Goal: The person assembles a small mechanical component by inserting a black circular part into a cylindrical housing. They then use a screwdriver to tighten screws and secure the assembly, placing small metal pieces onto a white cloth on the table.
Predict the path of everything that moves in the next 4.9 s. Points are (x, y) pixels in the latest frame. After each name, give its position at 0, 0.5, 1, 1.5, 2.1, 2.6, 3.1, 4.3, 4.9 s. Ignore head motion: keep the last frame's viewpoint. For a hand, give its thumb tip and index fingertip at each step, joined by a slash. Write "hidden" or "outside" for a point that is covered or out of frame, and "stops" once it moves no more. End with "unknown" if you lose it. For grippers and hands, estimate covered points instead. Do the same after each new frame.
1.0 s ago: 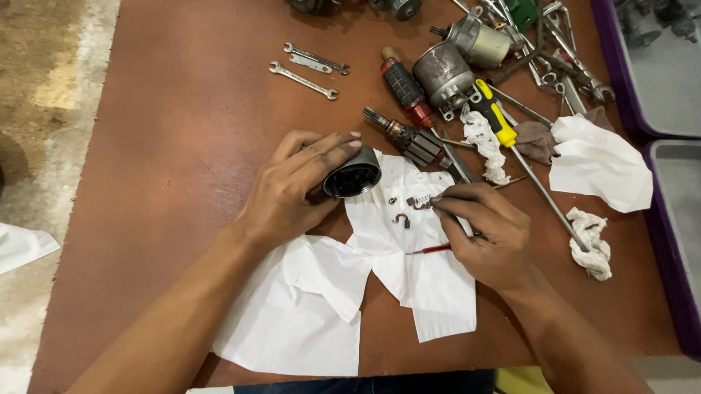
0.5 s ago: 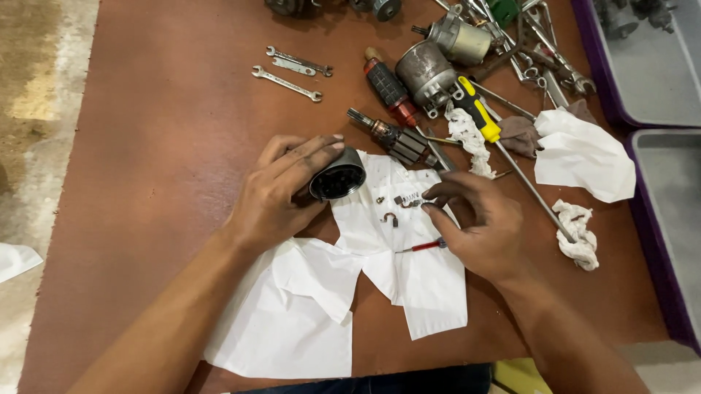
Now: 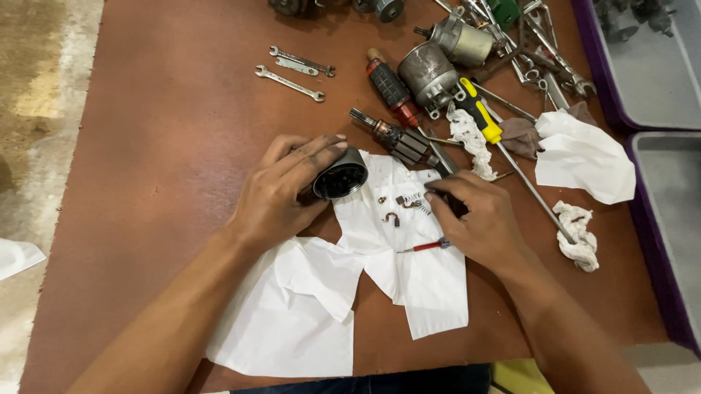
small metal coil spring: (413, 198) (413, 198) (413, 199) (432, 198) hidden hidden (360, 193) hidden hidden
right hand: (429, 191)/(428, 186) (427, 190)/(421, 187) (421, 199)/(414, 194) (437, 199)/(437, 193) (458, 185)/(452, 169) (456, 181)/(449, 168) (379, 189)/(371, 188) (347, 180)/(340, 183) (348, 183)/(337, 186)

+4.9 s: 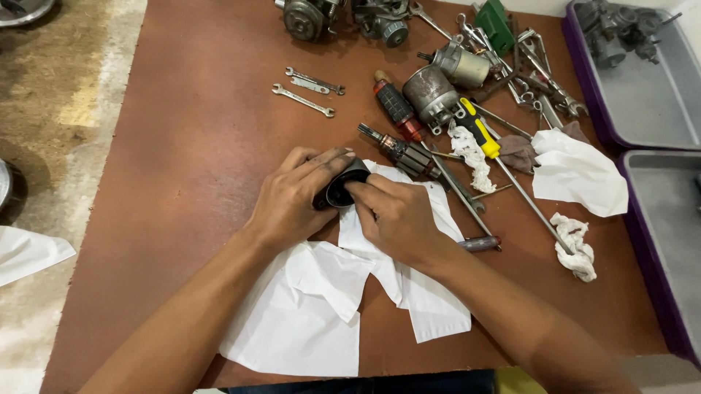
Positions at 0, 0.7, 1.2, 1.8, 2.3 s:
right hand: (356, 187)/(346, 190) (364, 193)/(346, 189) (363, 197)/(345, 191) (367, 194)/(346, 182) (368, 194)/(347, 181)

